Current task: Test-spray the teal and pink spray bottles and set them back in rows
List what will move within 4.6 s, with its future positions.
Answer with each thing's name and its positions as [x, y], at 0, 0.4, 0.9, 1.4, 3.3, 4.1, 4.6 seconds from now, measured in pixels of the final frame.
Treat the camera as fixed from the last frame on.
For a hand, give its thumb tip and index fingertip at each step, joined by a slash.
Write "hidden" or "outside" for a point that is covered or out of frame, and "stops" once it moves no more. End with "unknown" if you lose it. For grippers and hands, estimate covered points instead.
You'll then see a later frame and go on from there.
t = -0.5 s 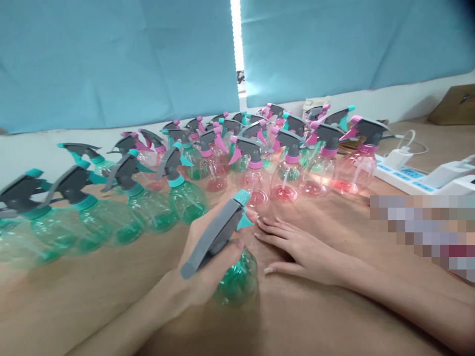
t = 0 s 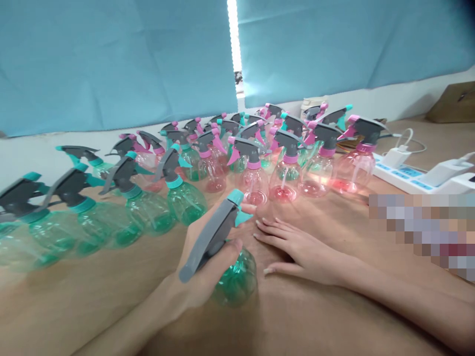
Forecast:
teal spray bottle: [230, 257] [231, 255] [231, 255] [231, 255] [231, 254] [228, 249] [223, 209]
right hand: [267, 277]/[254, 234] [267, 276]/[254, 234] [268, 275]/[255, 234] [268, 276]/[254, 234] [267, 293]/[255, 237] [217, 296]/[222, 240] [215, 230]/[221, 195]

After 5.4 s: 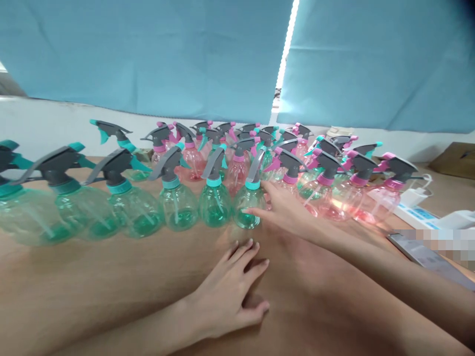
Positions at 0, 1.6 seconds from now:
left hand: [263, 312]/[267, 265] [266, 274]/[268, 241]
right hand: [245, 209]/[250, 186] [281, 190]/[291, 187]

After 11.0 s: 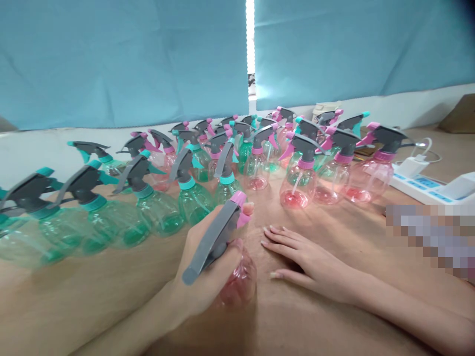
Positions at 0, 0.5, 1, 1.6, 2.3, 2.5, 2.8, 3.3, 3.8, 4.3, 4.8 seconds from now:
left hand: [241, 240]/[254, 219] [238, 242]/[254, 222] [237, 246]/[252, 233] [239, 247]/[254, 238] [234, 247]/[239, 235] [234, 250]/[236, 241] unknown

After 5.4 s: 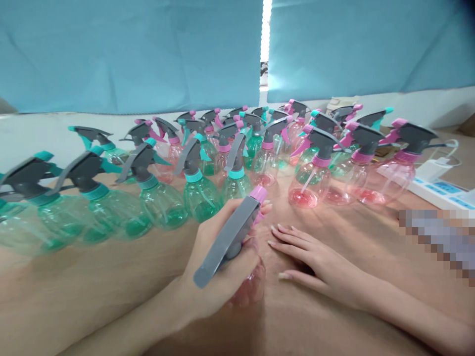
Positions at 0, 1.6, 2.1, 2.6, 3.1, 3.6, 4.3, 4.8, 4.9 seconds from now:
pink spray bottle: [241, 258] [246, 262] [248, 266] [265, 270] [321, 239] [287, 191] [276, 177] [283, 172] [283, 172]
left hand: [251, 244]/[269, 211] [247, 241]/[263, 230] [247, 238]/[257, 227] [263, 235]/[263, 233] [324, 205]/[314, 174] [268, 237]/[267, 218] [259, 225]/[265, 213] [288, 228]/[291, 215] [290, 226]/[290, 209]
right hand: [284, 278]/[268, 242] [282, 278]/[268, 242] [281, 279]/[268, 242] [278, 307]/[264, 237] [281, 260]/[285, 228] [276, 206]/[283, 183] [267, 188]/[280, 180] [329, 177]/[328, 174] [332, 176]/[333, 167]

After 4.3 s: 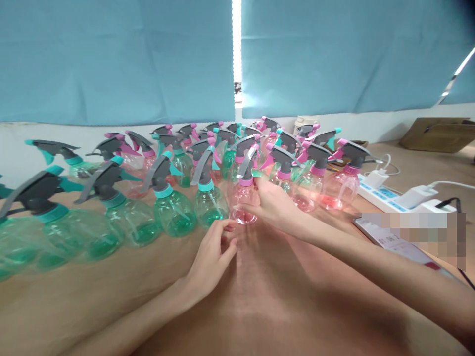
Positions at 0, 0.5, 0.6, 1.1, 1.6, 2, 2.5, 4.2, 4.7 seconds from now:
pink spray bottle: [281, 178] [281, 178] [281, 178] [278, 186] [276, 185] [286, 207] [301, 261] [225, 274] hidden
left hand: [232, 239]/[238, 226] [256, 241]/[261, 227] [259, 238]/[261, 221] [258, 234]/[255, 219] [254, 234]/[253, 223] [262, 245]/[264, 239] [326, 263]/[293, 201] [230, 253]/[234, 253] unknown
right hand: [238, 202]/[251, 194] [288, 193]/[290, 189] [291, 191]/[294, 183] [277, 191]/[280, 174] [272, 193]/[277, 177] [275, 212]/[292, 202] unknown

